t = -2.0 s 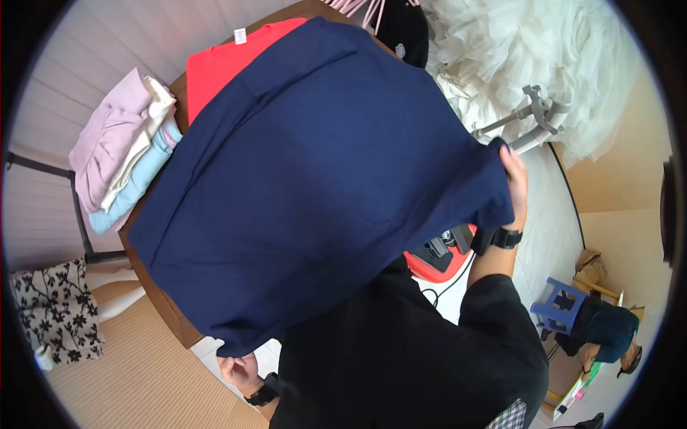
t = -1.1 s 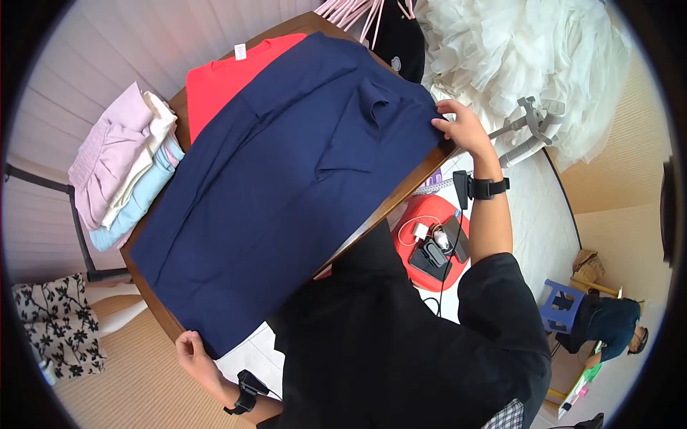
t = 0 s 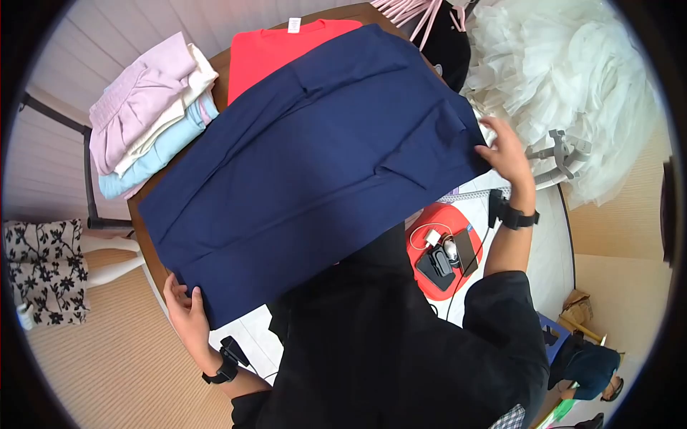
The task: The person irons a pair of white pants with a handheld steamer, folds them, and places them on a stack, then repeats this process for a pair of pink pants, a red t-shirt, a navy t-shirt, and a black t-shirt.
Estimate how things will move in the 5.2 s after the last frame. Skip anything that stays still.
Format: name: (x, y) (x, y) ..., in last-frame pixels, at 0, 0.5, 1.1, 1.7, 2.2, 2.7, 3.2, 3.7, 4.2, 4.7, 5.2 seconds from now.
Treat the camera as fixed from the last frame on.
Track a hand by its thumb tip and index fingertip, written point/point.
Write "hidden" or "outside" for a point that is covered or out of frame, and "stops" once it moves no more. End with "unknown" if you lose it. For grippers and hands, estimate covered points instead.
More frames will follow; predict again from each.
navy t-shirt with bunny print: (313, 177) (317, 173) (327, 167) (327, 153) (323, 159) (322, 156) (337, 151) (337, 150) (339, 139) (348, 132) (343, 132)
left hand: (195, 289)/(176, 275) (308, 282)/(305, 257) (402, 161)/(408, 159) (374, 182)/(376, 163) (384, 165)/(377, 155) (383, 167)/(370, 161) (388, 165)/(378, 158) (388, 166)/(377, 156) (342, 95)/(337, 70) (342, 68)/(336, 69) (325, 87)/(318, 75)
right hand: (481, 148)/(481, 121) (485, 122)/(478, 108) (484, 141)/(476, 128) (490, 160)/(491, 150) (463, 124)/(462, 113) (489, 126)/(488, 120) (491, 170)/(492, 160) (489, 165)/(491, 157) (445, 99)/(446, 92) (404, 50)/(410, 44) (399, 37)/(404, 32)

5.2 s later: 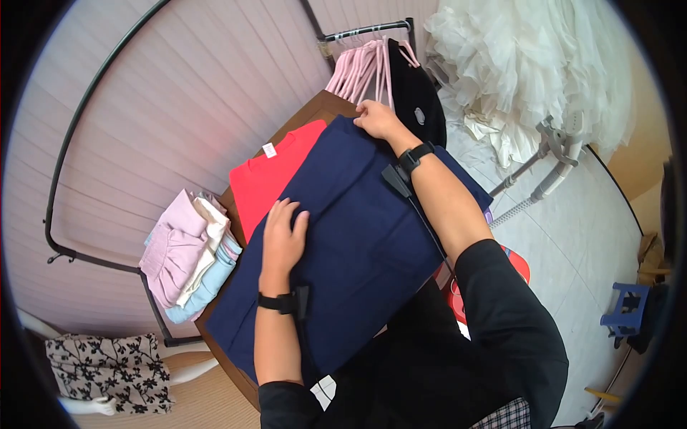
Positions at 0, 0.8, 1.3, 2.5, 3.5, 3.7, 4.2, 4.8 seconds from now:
navy t-shirt with bunny print: (338, 238) (311, 276) (303, 287) (297, 297) (286, 312) (290, 308) stops
left hand: (303, 215)/(295, 205) (211, 328)/(210, 328) (208, 333)/(205, 334) (229, 347)/(225, 341) (251, 374)/(247, 378) (250, 375)/(248, 378) (251, 376)/(248, 376) (261, 381)/(256, 380)
right hand: (354, 122)/(359, 112) (350, 134)/(344, 120) (347, 141)/(338, 118) (305, 240)/(291, 237) (381, 253)/(363, 237) (390, 254)/(373, 238) (397, 264)/(383, 247) (393, 245)/(372, 233)

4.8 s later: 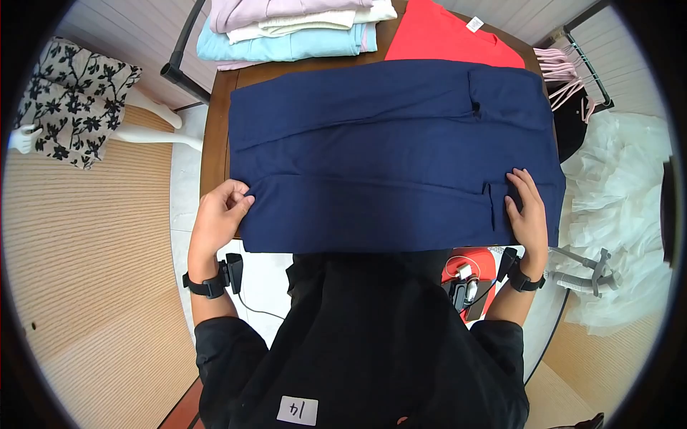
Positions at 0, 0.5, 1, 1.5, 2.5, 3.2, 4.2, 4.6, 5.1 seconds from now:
navy t-shirt with bunny print: (395, 156) (395, 156) (397, 157) (400, 160) (407, 160) (386, 161) (422, 158) (435, 155) (502, 169)
left hand: (251, 201)/(244, 195) (247, 221)/(237, 195) (240, 227)/(229, 200) (238, 226)/(227, 205) (242, 246)/(233, 237) (222, 239)/(230, 229) (238, 128)/(251, 109) (232, 91)/(240, 78) (440, 28)/outside
right hand: (512, 200)/(511, 176) (510, 199)/(509, 177) (507, 200)/(508, 177) (525, 202)/(537, 180) (560, 225)/(571, 217) (272, 258)/(273, 255) (290, 258)/(286, 237) (352, 253)/(356, 237) (466, 255)/(470, 234)

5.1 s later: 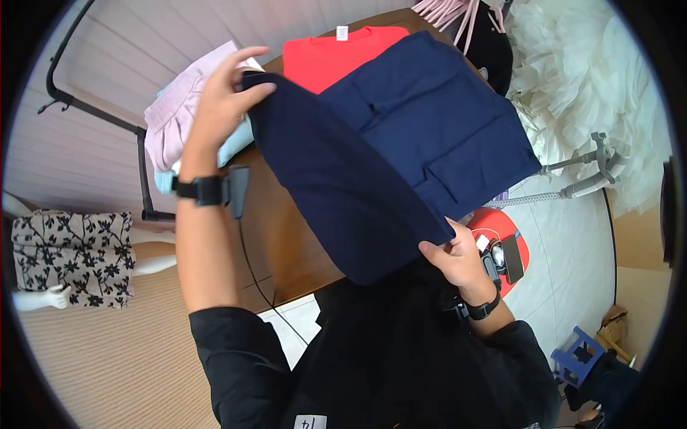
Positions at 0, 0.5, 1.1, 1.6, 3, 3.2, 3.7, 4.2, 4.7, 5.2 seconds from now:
navy t-shirt with bunny print: (392, 156) (420, 147) (419, 147) (417, 148) (396, 161) (391, 167) (423, 140) (448, 126) (451, 127) (453, 129)
left hand: (271, 90)/(269, 54) (319, 97)/(319, 93) (320, 94)/(326, 78) (328, 95)/(327, 85) (270, 138)/(269, 132) (248, 145)/(253, 135) (250, 115)/(255, 100) (409, 42)/(397, 33) (387, 66)/(382, 53) (386, 67)/(389, 54)
right hand: (418, 243)/(411, 224) (427, 221)/(428, 179) (442, 224)/(429, 207) (439, 217)/(434, 206) (371, 285)/(357, 275) (382, 292)/(364, 282) (459, 241)/(451, 219) (519, 152)/(519, 143) (520, 157)/(531, 146) (519, 168)/(527, 161)

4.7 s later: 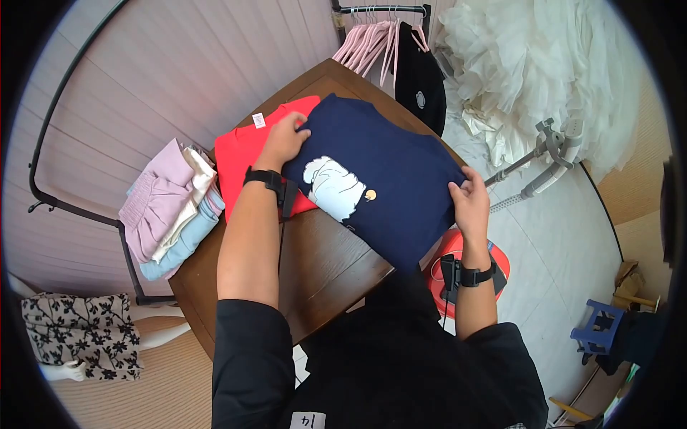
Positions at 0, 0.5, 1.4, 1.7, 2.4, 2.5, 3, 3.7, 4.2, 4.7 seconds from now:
navy t-shirt with bunny print: (378, 177) (379, 179) (368, 170) (356, 172) (341, 167) (337, 167) (290, 181) (294, 166) (322, 153) (326, 153)
left hand: (308, 133)/(302, 121) (306, 137)/(306, 123) (450, 229)/(437, 190) (425, 216)/(424, 207) (368, 250)/(364, 233) (341, 249)/(333, 230) (157, 202)/(169, 180) (243, 212)/(229, 204) (280, 206)/(265, 195) (272, 191)/(263, 181)
right hand: (455, 183)/(465, 168) (456, 195)/(464, 184) (454, 194)/(460, 167) (446, 215)/(452, 172) (368, 137)/(355, 114) (376, 138)/(361, 127) (426, 125)/(411, 89) (365, 151)/(380, 121) (409, 137)/(411, 115) (393, 119)/(384, 100)

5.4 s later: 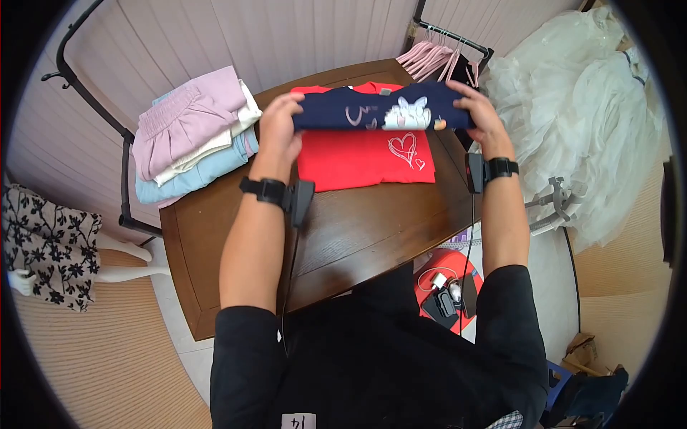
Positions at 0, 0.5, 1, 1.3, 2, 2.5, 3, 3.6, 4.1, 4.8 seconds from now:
navy t-shirt with bunny print: (381, 109) (365, 144) (368, 143) (361, 136) (341, 115) stops
folded red t-shirt: (365, 150) (365, 150) (365, 150) (365, 150) (348, 156) (358, 145) stops
black t-shirt on pink hanger: (464, 75) (464, 75) (464, 75) (464, 75) (464, 75) (464, 75) (464, 75) (450, 75) (449, 72) (449, 56)
left hand: (299, 107)/(301, 94) (294, 172)/(296, 156) (297, 140)/(298, 121) (292, 138)/(288, 124) (301, 153)/(296, 135) (289, 152)/(279, 140) (404, 141)/(403, 160) (413, 147)/(402, 163) (416, 151)/(404, 165) (419, 150)/(405, 165)
right hand: (455, 103)/(444, 84) (443, 160)/(435, 142) (433, 117)/(426, 98) (426, 115)/(423, 102) (391, 145)/(383, 128) (433, 109)/(427, 106) (443, 111)/(440, 109) (482, 103)/(484, 105) (462, 102)/(465, 104) (495, 80)/(491, 90)

